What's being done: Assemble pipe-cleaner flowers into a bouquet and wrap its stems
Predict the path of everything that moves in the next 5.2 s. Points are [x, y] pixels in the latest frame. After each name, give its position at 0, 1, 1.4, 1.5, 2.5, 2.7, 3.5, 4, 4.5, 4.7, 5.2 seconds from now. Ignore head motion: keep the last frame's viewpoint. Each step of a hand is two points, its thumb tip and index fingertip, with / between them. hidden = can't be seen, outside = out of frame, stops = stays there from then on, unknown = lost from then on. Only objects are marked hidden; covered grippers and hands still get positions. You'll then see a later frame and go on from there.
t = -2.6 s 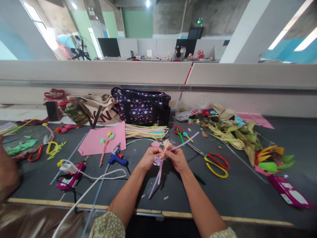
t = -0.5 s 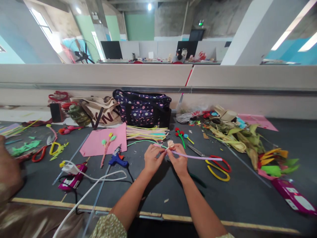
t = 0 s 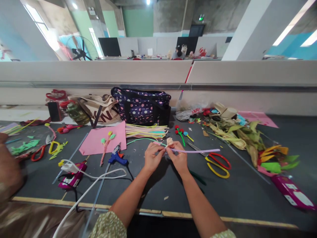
purple and cream pipe-cleaner bouquet: [167, 147] [166, 154] [166, 154] [166, 154] [169, 151] [169, 151] [167, 153] [167, 154] [170, 150] [169, 150] [167, 151]
left hand: [166, 149]/[166, 151] [167, 155]/[166, 155] [166, 156]/[166, 156] [166, 157]/[166, 157] [166, 150]/[167, 152] [167, 151]/[167, 153] [167, 153]/[166, 154] [167, 153]/[167, 155] [157, 146]/[156, 144] [167, 151]/[167, 149] [166, 151]/[167, 152]
right hand: [168, 148]/[167, 150] [167, 150]/[168, 153] [167, 151]/[168, 153] [167, 151]/[168, 154] [169, 148]/[168, 150] [169, 148]/[168, 150] [168, 150]/[168, 151] [168, 149]/[168, 150] [173, 145]/[173, 147] [171, 146]/[171, 149] [168, 148]/[167, 150]

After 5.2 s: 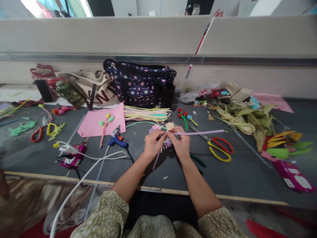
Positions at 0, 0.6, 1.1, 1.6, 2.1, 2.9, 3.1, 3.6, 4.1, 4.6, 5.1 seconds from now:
left hand: [167, 135]/[167, 136] [168, 135]/[166, 136] [168, 136]/[166, 137] [168, 138]/[165, 140] [160, 128]/[161, 129] [166, 136]/[167, 134] [167, 134]/[167, 135] [169, 136]/[167, 139] [168, 140]/[167, 141] [170, 136]/[166, 135] [165, 135]/[164, 136]

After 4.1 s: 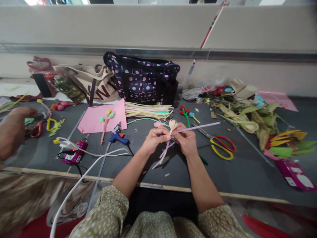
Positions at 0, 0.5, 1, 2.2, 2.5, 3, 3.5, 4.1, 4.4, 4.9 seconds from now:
left hand: [171, 137]/[170, 138] [173, 133]/[169, 133] [168, 132]/[166, 133] [171, 135]/[169, 136] [171, 136]/[169, 137] [170, 137]/[169, 139] [151, 122]/[154, 122] [171, 134]/[170, 132] [170, 132]/[170, 133] [171, 134]/[169, 135]
right hand: [171, 133]/[171, 134] [174, 129]/[174, 130] [171, 131]/[170, 131] [171, 131]/[171, 132] [170, 132]/[171, 133] [170, 133]/[171, 135] [177, 127]/[177, 129] [173, 129]/[174, 132] [171, 130]/[172, 132] [171, 131]/[172, 133]

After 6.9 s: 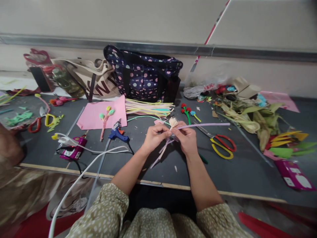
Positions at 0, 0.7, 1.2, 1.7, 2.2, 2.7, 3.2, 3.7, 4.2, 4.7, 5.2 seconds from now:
purple and cream pipe-cleaner bouquet: [170, 133] [170, 135] [171, 130] [171, 134] [170, 138] [170, 134] [168, 137] [167, 139] [171, 133] stops
left hand: [173, 132]/[171, 135] [173, 132]/[170, 134] [170, 130]/[170, 132] [173, 132]/[170, 134] [172, 135]/[171, 136] [173, 133]/[169, 133] [172, 133]/[169, 133] [170, 133]/[168, 135] [162, 123]/[162, 123] [171, 130]/[171, 132] [172, 131]/[170, 133]

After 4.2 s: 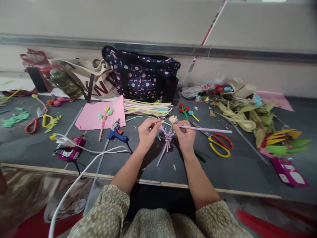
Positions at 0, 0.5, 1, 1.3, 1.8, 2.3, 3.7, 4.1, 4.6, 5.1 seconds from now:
left hand: [161, 123]/[161, 122] [170, 130]/[169, 131] [170, 130]/[169, 132] [170, 133]/[169, 133] [169, 129]/[168, 128] [169, 129]/[169, 131] [172, 131]/[169, 131] [171, 131]/[169, 134] [171, 134]/[171, 136] [173, 132]/[170, 132]
right hand: [175, 125]/[175, 128] [172, 127]/[172, 130] [170, 128]/[172, 129] [170, 129]/[171, 131] [172, 127]/[173, 129] [171, 128]/[172, 129] [172, 127]/[174, 129] [171, 128]/[172, 130] [171, 130]/[174, 133] [173, 128]/[175, 130]

